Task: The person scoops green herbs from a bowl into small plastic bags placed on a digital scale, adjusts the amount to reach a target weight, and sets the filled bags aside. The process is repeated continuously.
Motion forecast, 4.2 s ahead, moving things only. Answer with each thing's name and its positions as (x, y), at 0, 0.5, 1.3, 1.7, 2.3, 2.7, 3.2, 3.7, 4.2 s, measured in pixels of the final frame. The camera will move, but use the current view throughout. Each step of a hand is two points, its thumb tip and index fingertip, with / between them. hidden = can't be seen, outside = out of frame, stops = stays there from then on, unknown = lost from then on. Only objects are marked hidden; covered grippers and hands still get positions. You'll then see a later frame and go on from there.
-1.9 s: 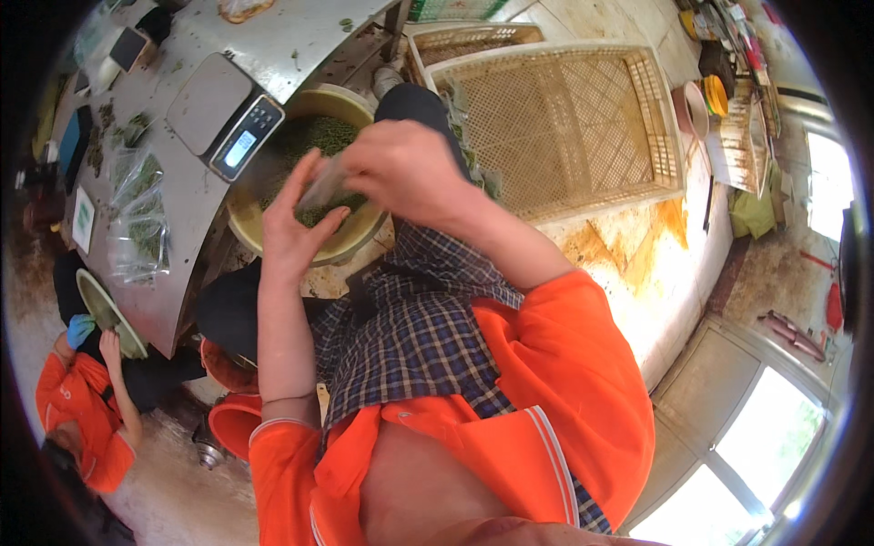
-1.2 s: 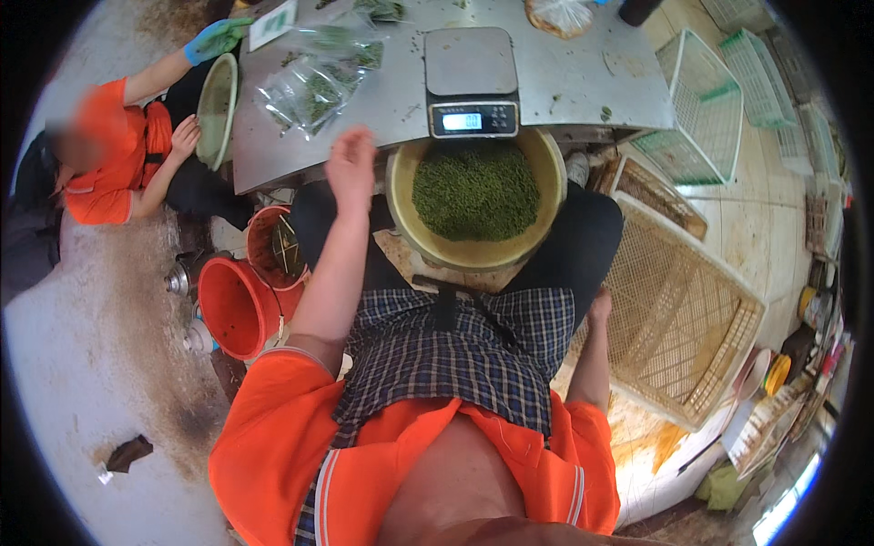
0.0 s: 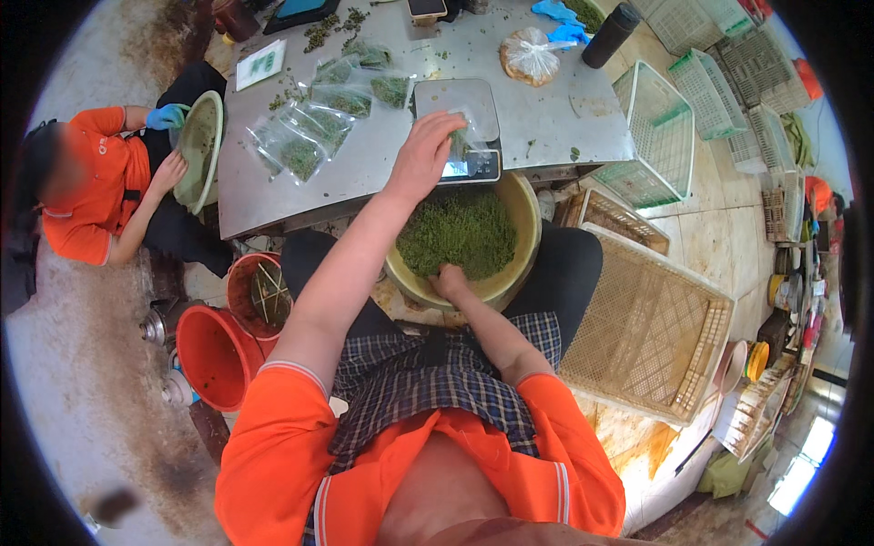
small clear bag of herbs: (457, 136) (449, 132) (449, 132) (449, 130) (456, 237) (587, 221) hidden hidden hidden
small clear bag of herbs: (295, 153) (295, 153) (295, 153) (295, 153) (295, 153) (279, 166) (282, 167) (409, 100) (460, 120)
left hand: (448, 141)/(461, 128) (382, 245)/(369, 245) (412, 211)/(397, 192) (434, 190)/(412, 160) (454, 260)/(452, 234) (259, 164)/(246, 169) (263, 179)/(263, 176) (400, 108)/(400, 102) (423, 179)/(424, 161)
right hand: (431, 278)/(440, 275) (439, 279)/(440, 278) (466, 255)/(465, 246) (464, 162)/(458, 149) (461, 246)/(460, 217) (599, 243)/(601, 233) (587, 307)/(593, 312) (571, 287)/(574, 283) (461, 265)/(470, 264)

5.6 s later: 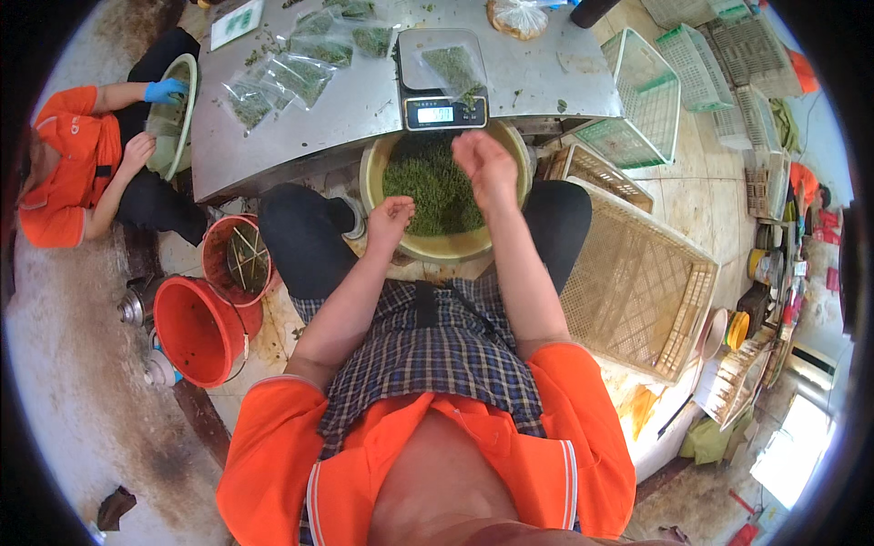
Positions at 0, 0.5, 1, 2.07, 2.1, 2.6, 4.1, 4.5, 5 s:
small clear bag of herbs: (449, 68) (449, 68) (449, 68) (449, 68) (449, 68) (449, 68) hidden (402, 193) (610, 222)
left hand: (406, 208)/(410, 202) (407, 208)/(410, 201) (411, 210)/(414, 203) (416, 203)/(418, 198) (416, 203)/(418, 198) (417, 205)/(418, 199) (413, 136)/(375, 85) (416, 214)/(416, 191) (484, 178)/(495, 156)
right hand: (479, 142)/(469, 133) (414, 221)/(415, 212) (470, 101)/(470, 104) (472, 93)/(476, 100) (469, 91)/(474, 98) (487, 120)/(483, 115) (419, 118)/(418, 112) (441, 216)/(443, 205) (624, 242)/(630, 233)

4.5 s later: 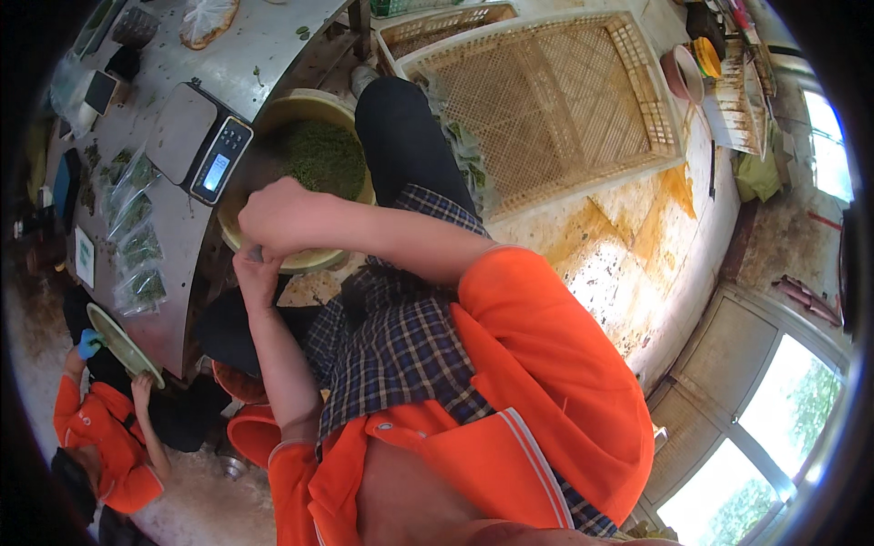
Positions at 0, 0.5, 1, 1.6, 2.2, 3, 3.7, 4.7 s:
small clear bag of herbs: (255, 251) (452, 71) hidden hidden hidden hidden hidden hidden
small clear bag of herbs: (137, 248) (137, 248) (137, 248) (145, 244) (177, 145) stops
left hand: (285, 247)/(272, 229) (286, 176)/(276, 150) (224, 254)/(215, 245) (131, 253)/(130, 259) (165, 155)/(163, 148) (283, 213)/(290, 205) (288, 218)/(287, 214) (286, 219)/(285, 215)
right hand: (279, 251)/(275, 238) (480, 77)/(477, 63) (450, 125)/(463, 124) (366, 62)/(361, 52) (338, 217)/(339, 206) (294, 216)/(291, 210) (236, 130)/(233, 121) (273, 161)/(277, 152)

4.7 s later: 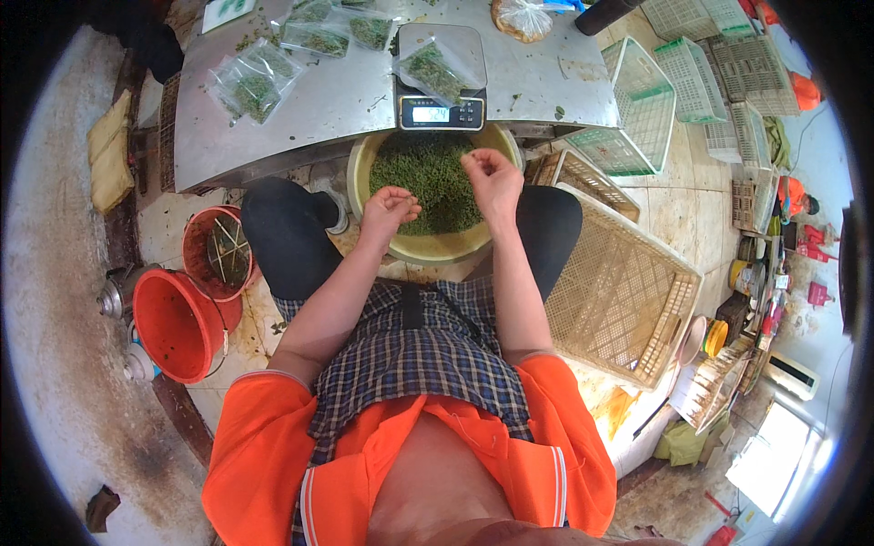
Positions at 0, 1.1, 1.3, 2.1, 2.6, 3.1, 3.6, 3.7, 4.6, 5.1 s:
small clear bag of herbs: (434, 72) (434, 72) (434, 72) (404, 112) (418, 191) (440, 180) (508, 216) (570, 216) hidden hidden
small clear bag of herbs: (254, 90) (254, 90) (254, 90) (254, 90) (254, 90) (254, 90) (254, 90) (254, 90) (254, 90) (271, 83)
left hand: (411, 197)/(410, 193) (408, 189)/(407, 188) (419, 198)/(417, 188) (417, 135)/(395, 92) (442, 217)/(439, 199) (426, 202)/(427, 171) (510, 221)/(532, 190) (529, 216)/(549, 181) (399, 175)/(399, 163) (253, 78)/(246, 80)
right hand: (467, 160)/(472, 158) (475, 106)/(472, 95) (441, 182)/(442, 172) (437, 120)/(431, 115) (451, 208)/(451, 192) (452, 234)/(453, 229) (544, 232)/(563, 197) (592, 238)/(595, 228) (541, 247)/(543, 249) (609, 212)/(609, 203)

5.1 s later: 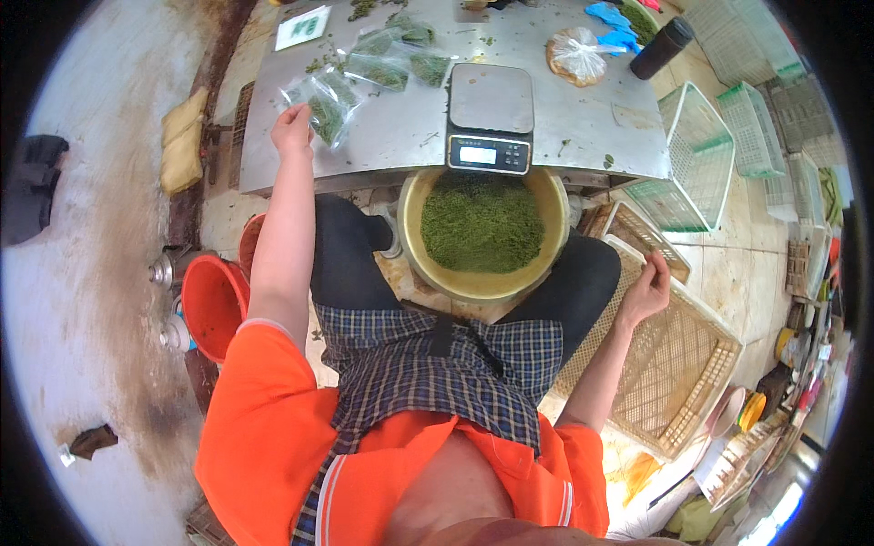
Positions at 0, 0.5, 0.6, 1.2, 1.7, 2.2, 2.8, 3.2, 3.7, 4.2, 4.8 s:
small clear bag of herbs: (325, 115) (490, 107) stops
left hand: (308, 108)/(303, 109) (474, 123)/(477, 115) (463, 141)/(468, 130) (457, 233)/(460, 229) (450, 235)/(452, 224) (460, 225)/(470, 227) (453, 226)/(462, 226) (456, 226)/(464, 227) (457, 224)/(466, 225) stops
right hand: (650, 260)/(651, 251) (466, 270)/(471, 266) (460, 266)/(465, 262) (466, 238)/(466, 232) (483, 196)/(502, 159) (493, 188)/(498, 178) (496, 174)/(510, 135) (488, 178)/(494, 175) (495, 202)/(498, 188) (491, 149)/(503, 132) (471, 235)/(470, 225)

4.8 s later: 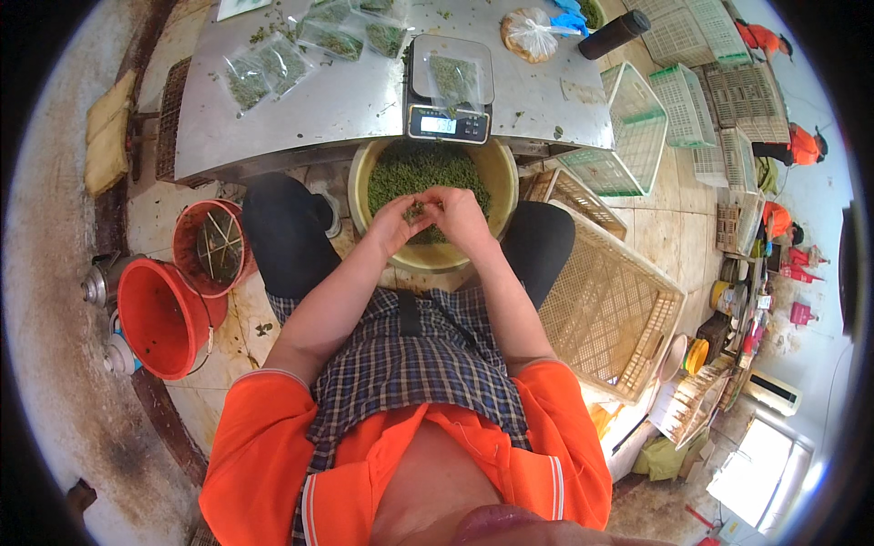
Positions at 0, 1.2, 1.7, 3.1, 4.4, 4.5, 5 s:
small clear bag of herbs: (452, 78) (422, 194) (577, 250) hidden hidden hidden hidden
small clear bag of herbs: (281, 64) (281, 64) (281, 64) (300, 39) (447, 76) stops
left hand: (410, 196)/(420, 197) (425, 220)/(435, 190) (424, 206)/(430, 186) (277, 37)/(276, 34) (402, 199)/(413, 203) (401, 200)/(411, 203) (391, 194)/(396, 189)
right hand: (428, 208)/(426, 197) (455, 207)/(470, 176) (589, 256)/(593, 258) (455, 213)/(454, 202) (417, 213)/(418, 207) (438, 170)/(441, 163) (425, 232)/(430, 230)

